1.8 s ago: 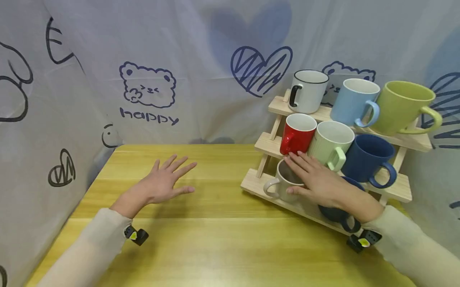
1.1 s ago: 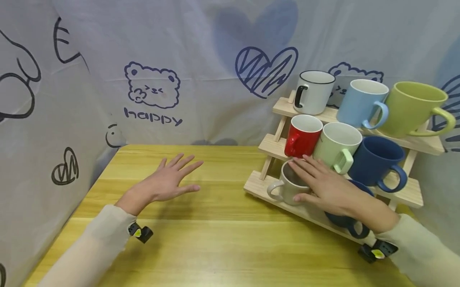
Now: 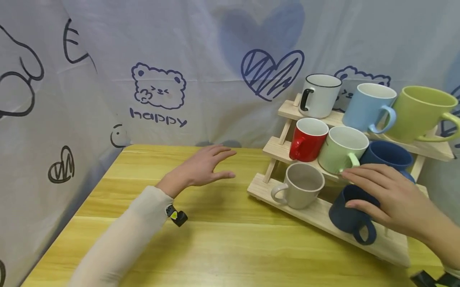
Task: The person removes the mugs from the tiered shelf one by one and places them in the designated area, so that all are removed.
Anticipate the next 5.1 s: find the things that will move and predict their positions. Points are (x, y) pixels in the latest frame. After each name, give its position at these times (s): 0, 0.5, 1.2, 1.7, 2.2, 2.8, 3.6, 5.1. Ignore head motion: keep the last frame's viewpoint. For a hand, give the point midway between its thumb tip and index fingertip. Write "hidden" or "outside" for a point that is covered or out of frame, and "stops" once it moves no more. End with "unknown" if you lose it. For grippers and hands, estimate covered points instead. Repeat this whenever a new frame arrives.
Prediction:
wooden tiered shelf: (344, 175) (344, 175) (344, 175) (344, 175) (345, 174) (344, 175) (338, 174) (303, 166)
white mug with black handle: (321, 96) (321, 96) (321, 96) (321, 96) (321, 96) (321, 95) (313, 96) (273, 95)
light blue mug: (370, 107) (370, 107) (370, 107) (370, 107) (370, 107) (371, 107) (362, 106) (319, 99)
left hand: (232, 162) (250, 156) unknown
right hand: (337, 188) (374, 190) (406, 181) (411, 189) (401, 190) (393, 189) (389, 189) (352, 169)

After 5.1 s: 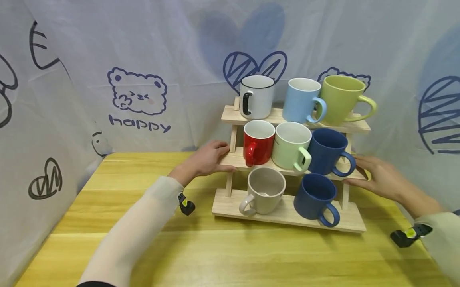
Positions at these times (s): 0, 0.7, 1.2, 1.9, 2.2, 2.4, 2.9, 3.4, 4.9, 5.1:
wooden tiered shelf: (289, 168) (280, 164) (275, 166) stops
white mug with black handle: (257, 97) (242, 95) (237, 97) stops
light blue mug: (302, 100) (286, 96) (281, 98) stops
left hand: (231, 157) (223, 158) (218, 159) (218, 158) (218, 157) (218, 157) (218, 157) (218, 157) (227, 107) (228, 105)
right hand: (338, 170) (325, 158) (321, 160) (329, 171) (329, 181) (326, 187) (316, 198) (314, 203) stops

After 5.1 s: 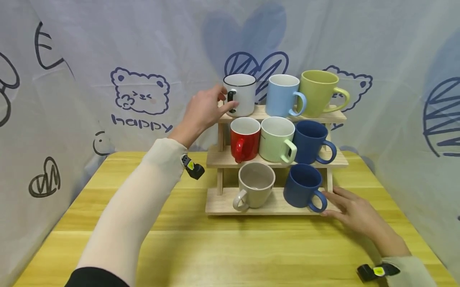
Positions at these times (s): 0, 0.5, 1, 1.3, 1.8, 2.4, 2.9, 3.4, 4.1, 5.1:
white mug with black handle: (240, 96) (238, 96) (236, 96) (235, 96) (221, 91) (196, 92) (181, 103) (171, 119) (175, 138) (189, 159)
left hand: (230, 103) (227, 100) (222, 96) (219, 96) (204, 91) (177, 95) (163, 107) (154, 123) (161, 143) (175, 163)

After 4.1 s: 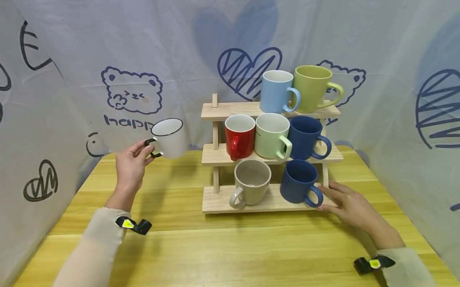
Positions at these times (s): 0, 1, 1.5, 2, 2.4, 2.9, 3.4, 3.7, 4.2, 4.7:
white mug with black handle: (169, 138) (183, 159) (190, 163) stops
left hand: (155, 143) (170, 163) (177, 167) (179, 168) (179, 167) (175, 161) (175, 146) (184, 137) (209, 119) (242, 110)

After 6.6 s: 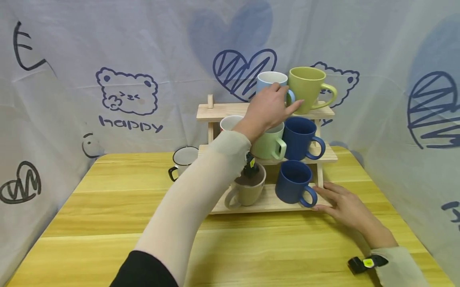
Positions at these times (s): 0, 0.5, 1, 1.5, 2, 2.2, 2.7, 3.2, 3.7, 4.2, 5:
light blue mug: (272, 87) (273, 87) (270, 88) (266, 90) (263, 92) (263, 92) (262, 93) (261, 92) (255, 93) (246, 87) (223, 86)
left hand: (290, 98) (290, 99) (278, 101) (267, 100) (254, 98) (252, 99) (251, 99) (249, 99) (240, 94) (230, 90) (207, 90)

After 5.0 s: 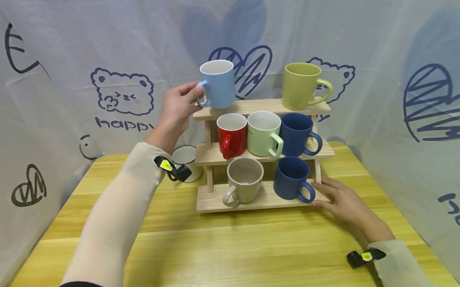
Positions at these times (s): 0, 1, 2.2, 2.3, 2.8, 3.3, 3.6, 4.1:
light blue mug: (218, 84) (172, 98) (147, 133) (147, 136) (150, 148) (153, 159) (155, 163) (158, 168)
left hand: (203, 89) (159, 104) (136, 138) (136, 141) (140, 153) (143, 162) (146, 166) (148, 171)

